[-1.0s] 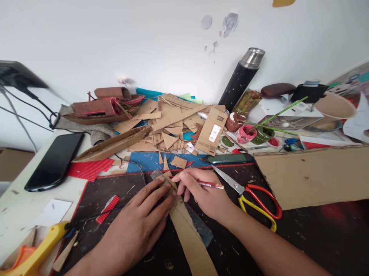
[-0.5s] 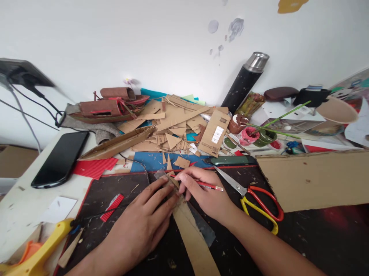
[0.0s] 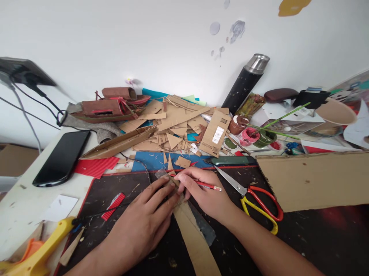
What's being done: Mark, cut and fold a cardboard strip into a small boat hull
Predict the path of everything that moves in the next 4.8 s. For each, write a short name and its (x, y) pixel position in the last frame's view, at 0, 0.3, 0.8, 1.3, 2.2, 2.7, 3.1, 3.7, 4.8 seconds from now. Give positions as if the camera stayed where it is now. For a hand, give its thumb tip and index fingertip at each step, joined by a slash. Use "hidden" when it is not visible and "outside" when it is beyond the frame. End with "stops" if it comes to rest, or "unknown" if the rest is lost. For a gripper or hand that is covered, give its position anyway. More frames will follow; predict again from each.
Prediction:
long cardboard strip: (190, 232) (190, 233) (192, 233) (192, 232) (199, 221) stops
clear plastic ruler: (186, 205) (186, 206) (186, 205) (186, 206) (190, 222) (192, 216) (178, 227) (175, 224) (177, 222)
red pencil: (196, 182) (196, 182) (205, 187) (214, 189) (217, 184) (214, 183) (214, 183) (212, 185) (211, 187)
left hand: (170, 209)/(185, 191) (170, 207)/(184, 192) (170, 206)/(183, 194) (170, 205)/(182, 193) (173, 224)/(187, 211) (178, 224)/(187, 207) (162, 214)/(175, 199) (160, 216)/(173, 201) (160, 214)/(174, 203)
right hand: (180, 174)/(177, 186) (180, 174)/(178, 187) (188, 176)/(185, 190) (193, 177)/(195, 199) (200, 171)/(196, 185) (198, 172)/(194, 185) (198, 172)/(194, 185) (195, 174)/(192, 189) (193, 176)/(189, 188)

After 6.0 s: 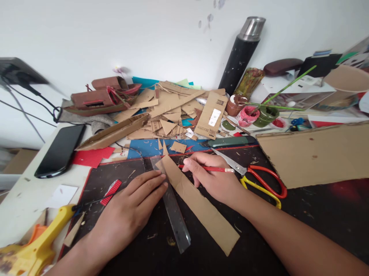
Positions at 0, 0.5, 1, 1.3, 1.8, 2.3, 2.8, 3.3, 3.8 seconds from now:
red pencil: (206, 168) (206, 168) (204, 167) (194, 173) (190, 169) (187, 168) (189, 169) (197, 176) (205, 174)
right hand: (184, 159)/(184, 172) (185, 160)/(185, 172) (182, 158)/(183, 170) (173, 164)/(174, 179) (170, 161)/(170, 173) (169, 160)/(169, 173) (170, 159)/(170, 175) (177, 164)/(177, 184) (181, 163)/(182, 183)

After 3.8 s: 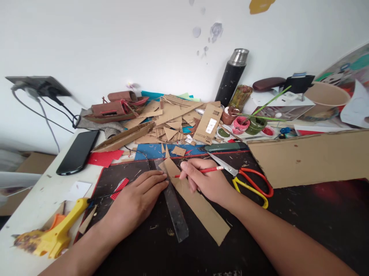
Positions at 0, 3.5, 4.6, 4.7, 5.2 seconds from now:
long cardboard strip: (193, 199) (197, 203) (197, 203) (197, 203) (201, 206)
clear plastic ruler: (172, 199) (178, 196) hidden hidden (180, 141)
red pencil: (200, 172) (204, 166) (203, 169) (201, 168) (203, 158)
left hand: (160, 189)/(170, 183) (154, 201)/(170, 179) (157, 163)/(159, 157) (160, 155)/(162, 149) (173, 190)/(193, 174)
right hand: (180, 161)/(181, 180) (186, 161)/(190, 172) (186, 161)/(189, 169) (187, 161)/(186, 165) (195, 152)/(191, 145)

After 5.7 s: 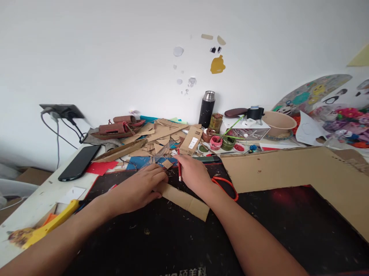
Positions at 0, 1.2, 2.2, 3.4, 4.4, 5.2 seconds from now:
long cardboard strip: (179, 197) (162, 178) (169, 196) (127, 162) (138, 183) (111, 152)
scissors with red and yellow handles: (214, 181) (214, 181) (214, 181) (204, 185) (158, 207) (121, 166)
left hand: (159, 191)/(165, 188) (163, 183)/(162, 187) (172, 193)/(165, 200) (130, 155)/(132, 164) (143, 170)/(150, 172) (113, 146)/(119, 152)
right hand: (182, 164)/(173, 156) (172, 153)/(175, 165) (167, 157)/(173, 172) (219, 194)/(211, 184) (181, 205)/(191, 206) (148, 163)/(147, 177)

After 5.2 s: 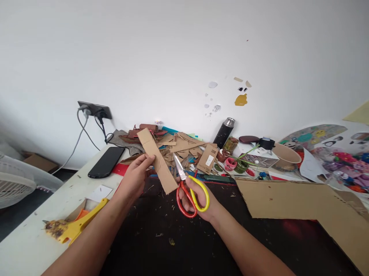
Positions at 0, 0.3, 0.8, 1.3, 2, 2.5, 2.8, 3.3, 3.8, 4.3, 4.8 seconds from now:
long cardboard strip: (157, 161) (153, 157) (154, 148) (151, 149) (156, 148) stops
scissors with red and yellow handles: (184, 178) (187, 176) (197, 182) (195, 188) (193, 189) stops
left hand: (158, 156)/(155, 160) (157, 156)/(152, 159) (158, 147)/(152, 148) (156, 148)/(150, 150) (160, 147)/(155, 149) stops
right hand: (187, 176)/(178, 187) (195, 176)/(177, 180) (195, 181)/(180, 185) (184, 189)/(180, 192) (181, 194)/(180, 197) stops

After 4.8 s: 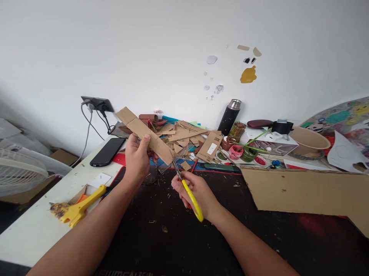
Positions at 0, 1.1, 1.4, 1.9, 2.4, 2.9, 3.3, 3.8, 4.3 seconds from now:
left hand: (150, 134)/(146, 136) (151, 135)/(147, 136) (151, 136)/(148, 138) (164, 139)/(158, 145) (161, 138)/(157, 146) (162, 139)/(157, 147) (161, 139)/(157, 146) (158, 136)/(154, 144) (161, 139)/(156, 146)
right hand: (169, 182)/(174, 186) (169, 182)/(174, 186) (170, 182)/(175, 186) (173, 182)/(177, 185) (176, 182)/(178, 187) (180, 183)/(178, 187) (170, 184)/(175, 186) (165, 190)/(172, 183) (172, 182)/(181, 190)

